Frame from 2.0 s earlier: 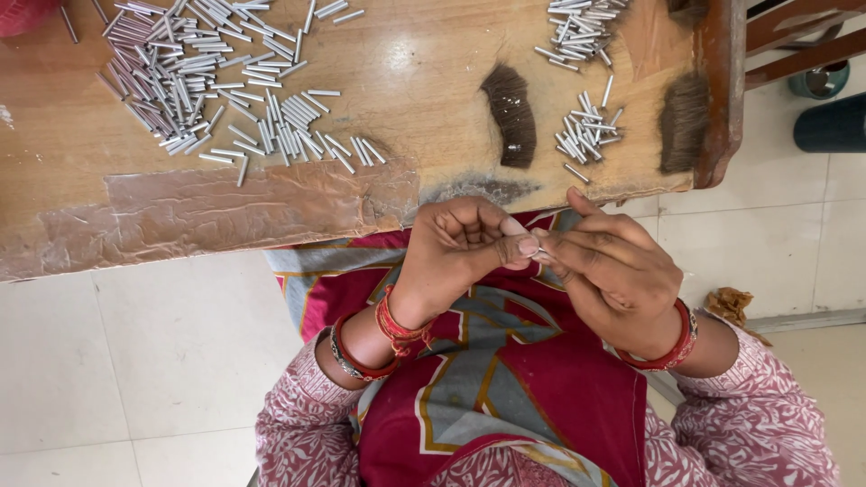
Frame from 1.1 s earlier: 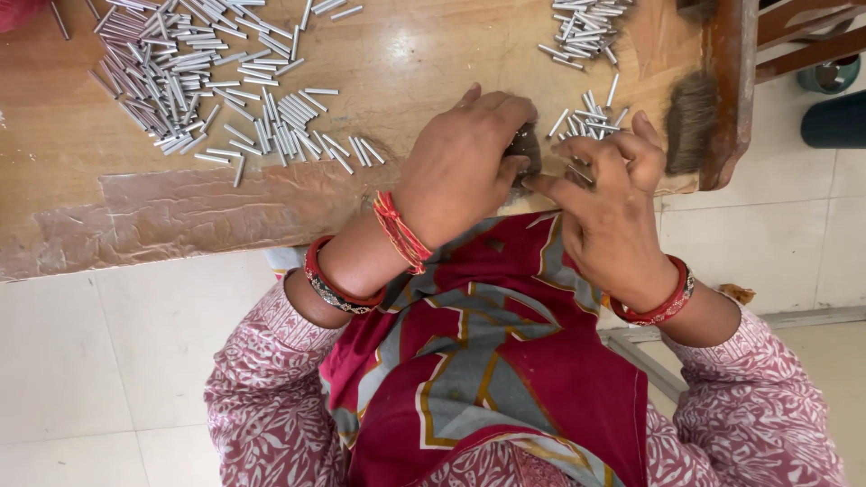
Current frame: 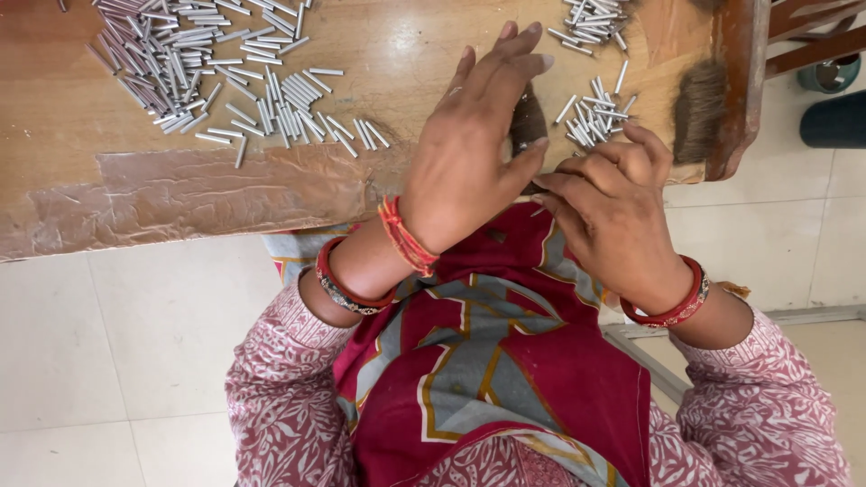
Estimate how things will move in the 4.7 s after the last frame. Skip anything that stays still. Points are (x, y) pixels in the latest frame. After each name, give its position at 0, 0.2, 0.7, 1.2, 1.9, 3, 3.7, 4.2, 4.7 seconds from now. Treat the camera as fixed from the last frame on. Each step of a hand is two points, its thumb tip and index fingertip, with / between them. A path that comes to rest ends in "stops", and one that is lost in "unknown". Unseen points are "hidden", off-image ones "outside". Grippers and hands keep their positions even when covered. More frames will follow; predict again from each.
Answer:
small silver metal tube: (326, 72) (326, 72) (326, 72) (326, 72) hidden (557, 244) (547, 221) (552, 231) (588, 154)
left hand: (538, 146)/(542, 59) (505, 155)/(495, 93) (524, 226)/(519, 211) (535, 228)/(532, 236) (316, 65)/(318, 66) (527, 228)/(527, 216) (518, 214)/(513, 200) (523, 222)/(518, 207) (520, 155)/(519, 128)
right hand: (548, 201)/(544, 187) (551, 204)/(536, 190) (547, 226)/(543, 216) (553, 241)/(549, 214) (564, 224)/(555, 210) (559, 246)/(564, 232) (555, 219)/(548, 200) (557, 230)/(553, 209) (595, 165)/(591, 150)

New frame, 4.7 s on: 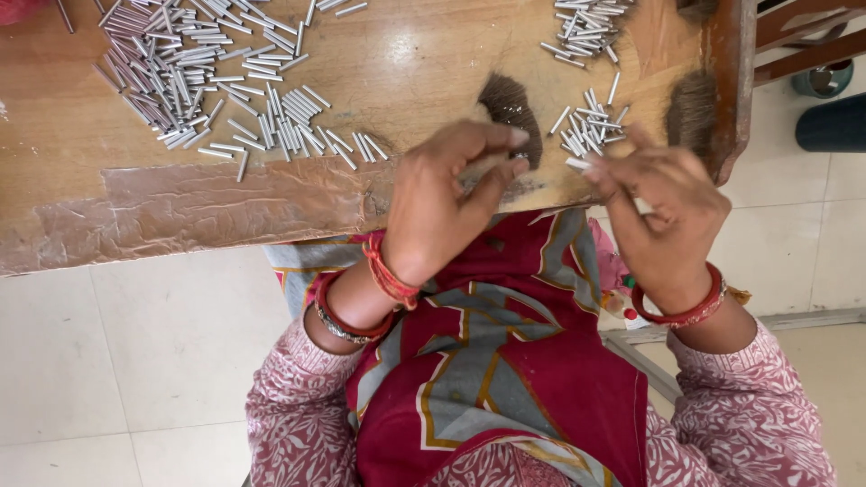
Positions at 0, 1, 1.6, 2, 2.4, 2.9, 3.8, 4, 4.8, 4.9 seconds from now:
small silver metal tube: (345, 157) (345, 157) (345, 157) (345, 157) (345, 157) (345, 157) (345, 157) (345, 157) (456, 209) (470, 216)
left hand: (515, 166)/(514, 140) (522, 166)/(543, 97) (512, 160)/(517, 89) (523, 176)/(532, 95) (513, 149)/(535, 83) (484, 201)/(472, 174) (525, 236)/(525, 237) (515, 244)/(527, 240) (456, 206)/(473, 174) (506, 243)/(510, 231)
right hand: (589, 175)/(583, 161) (542, 198)/(544, 191) (542, 208)/(542, 194) (545, 205)/(538, 201) (542, 211)/(539, 204) (541, 219)/(537, 205) (548, 243)/(538, 221) (564, 244)/(542, 229) (563, 230)/(545, 221) (557, 237)/(543, 228)

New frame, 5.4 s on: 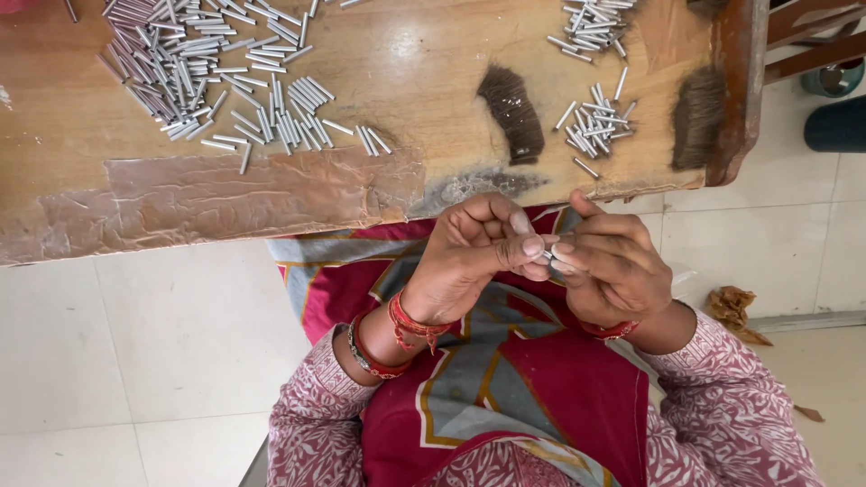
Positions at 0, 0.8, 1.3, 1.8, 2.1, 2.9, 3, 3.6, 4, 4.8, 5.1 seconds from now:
dark brown bundle of brush hair: (513, 114) (513, 114) (513, 114) (513, 114) (513, 114) (528, 149) (528, 151) (530, 142) (526, 145) (517, 117) (517, 117)
small silver metal tube: (547, 254) (539, 230) (536, 233) (543, 244) (540, 219) hidden hidden hidden hidden hidden hidden
left hand: (525, 242)/(520, 233) (512, 227)/(510, 215) (515, 232)/(511, 215) (520, 243)/(512, 231) (523, 218)/(518, 206) (535, 150)/(534, 94) (513, 159)/(486, 94) (520, 245)/(503, 160) (531, 166)/(537, 102) (524, 173)/(543, 74) (524, 173)/(546, 76)
right hand: (557, 260)/(559, 245) (552, 230)/(545, 214) (551, 241)/(547, 217) (560, 249)/(550, 227) (561, 223)/(552, 209) (571, 197)/(570, 138) (623, 184)/(597, 82) (631, 244)/(600, 129) (581, 209)/(539, 195) (545, 202)/(546, 197) (550, 202)/(546, 197)

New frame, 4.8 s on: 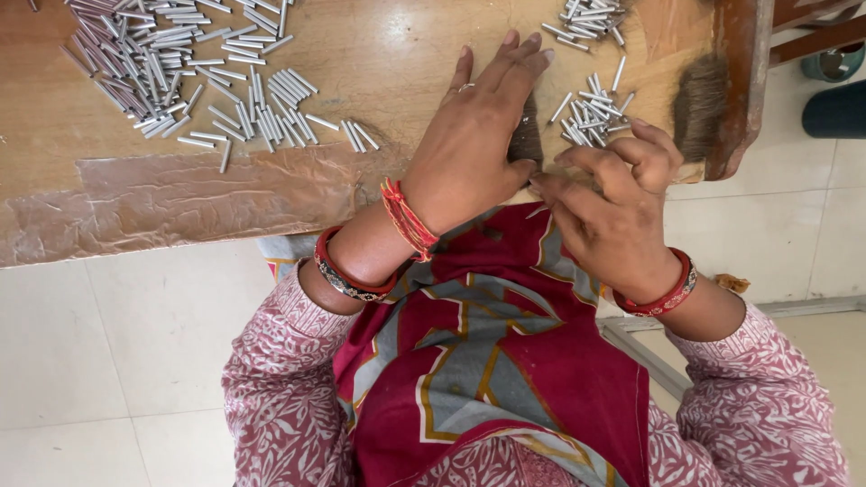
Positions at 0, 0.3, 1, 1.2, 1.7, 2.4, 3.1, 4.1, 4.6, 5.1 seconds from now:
small silver metal tube: (349, 135) (349, 135) (349, 135) (349, 135) (349, 135) hidden hidden (533, 228) (541, 232) (539, 234)
left hand: (523, 161)/(544, 54) (523, 161)/(546, 56) (491, 178)/(481, 120) (506, 207)/(499, 188) (532, 225)/(527, 227) (390, 142)/(380, 138) (487, 212)/(499, 188) (509, 215)/(500, 202) (514, 226)/(509, 213) (515, 227)/(508, 215)
right hand: (545, 191)/(546, 186) (550, 191)/(545, 186) (550, 208)/(537, 191) (541, 214)/(539, 201) (545, 242)/(549, 209) (567, 222)/(560, 212) (566, 224)/(553, 216) (544, 228)/(540, 212) (541, 234)/(546, 198) (554, 234)/(549, 216)

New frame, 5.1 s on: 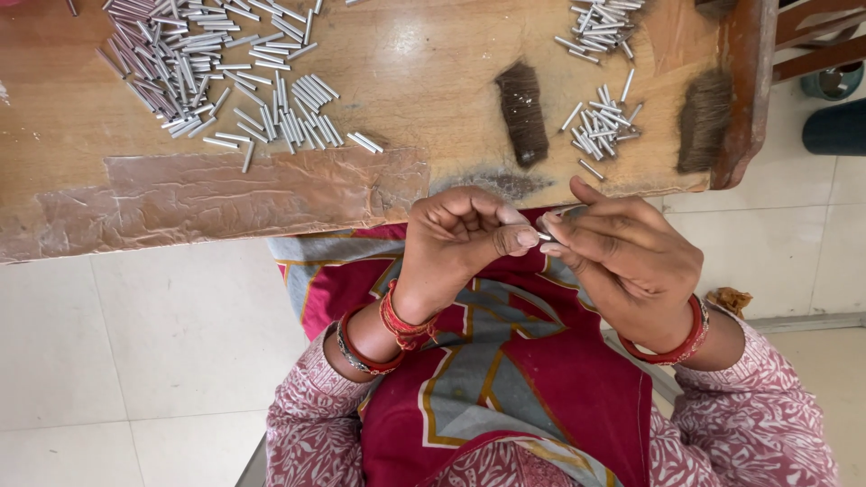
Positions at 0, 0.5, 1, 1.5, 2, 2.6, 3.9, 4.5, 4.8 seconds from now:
dark brown bundle of brush hair: (522, 115) (522, 115) (522, 115) (522, 115) (534, 141) (523, 109) stops
small silver metal tube: (544, 237) (545, 242) (516, 218) (609, 148) hidden hidden hidden hidden hidden
small silver metal tube: (361, 143) (361, 143) (361, 143) (361, 143) (361, 143) (361, 143) (361, 143) (361, 143) (405, 166)
left hand: (520, 234)/(513, 222) (522, 234)/(516, 224) (493, 214)/(481, 208) (528, 161)/(518, 108) (519, 156)/(539, 125) (531, 163)/(554, 76) (528, 223)/(525, 224) (533, 237)/(541, 240) (380, 142)/(378, 147)
right hand: (557, 241)/(552, 223) (553, 243)/(545, 222) (550, 248)/(562, 238) (605, 164)/(613, 150) (584, 193)/(545, 180) (546, 189)/(551, 187) (549, 232)/(546, 221) (569, 235)/(557, 220) (572, 223)/(565, 212)

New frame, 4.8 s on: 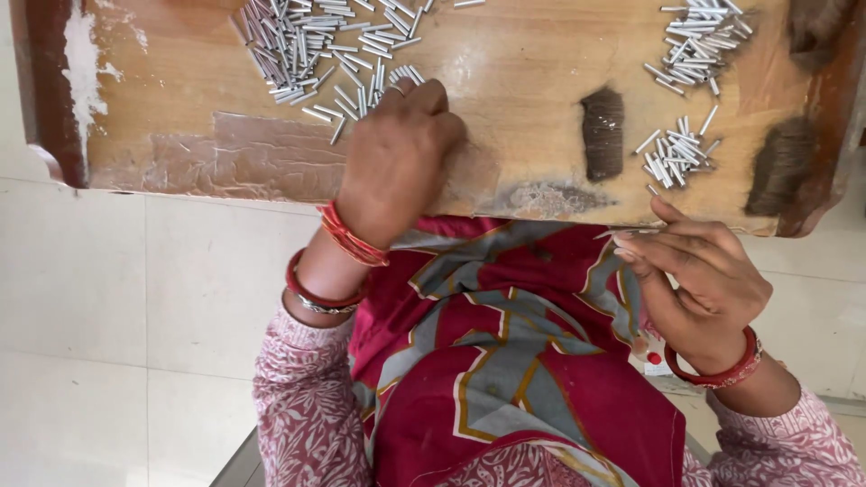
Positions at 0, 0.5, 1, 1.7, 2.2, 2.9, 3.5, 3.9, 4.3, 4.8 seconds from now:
dark brown bundle of brush hair: (602, 134) (602, 134) (602, 134) (602, 134) (602, 134) (602, 134) (602, 144) (605, 158) (612, 149) (612, 149)
small silver metal tube: (477, 162) (544, 211) (614, 264) (611, 236) (611, 241) (610, 254) hidden hidden hidden hidden
thin flat metal blade: (625, 233) (622, 229) (617, 225) (632, 221) (634, 225) (619, 223) (601, 229) (598, 230) (595, 230) hidden
left hand: (451, 139)/(449, 143) (573, 232)/(584, 216) (587, 250)/(587, 239) (576, 234)/(575, 220) (582, 236)/(580, 224) (582, 248)/(577, 239) (582, 155)/(604, 125) (588, 168)/(614, 122) (588, 184)/(626, 111) (590, 164)/(624, 101)
right hand: (628, 245)/(624, 232) (619, 252)/(618, 243) (614, 267)/(621, 257) (610, 240)/(615, 222) (611, 249)/(615, 227) (612, 258)/(608, 236) (636, 217)/(603, 199) (633, 219)/(606, 205) (606, 210)/(612, 209) (607, 225)/(605, 215)

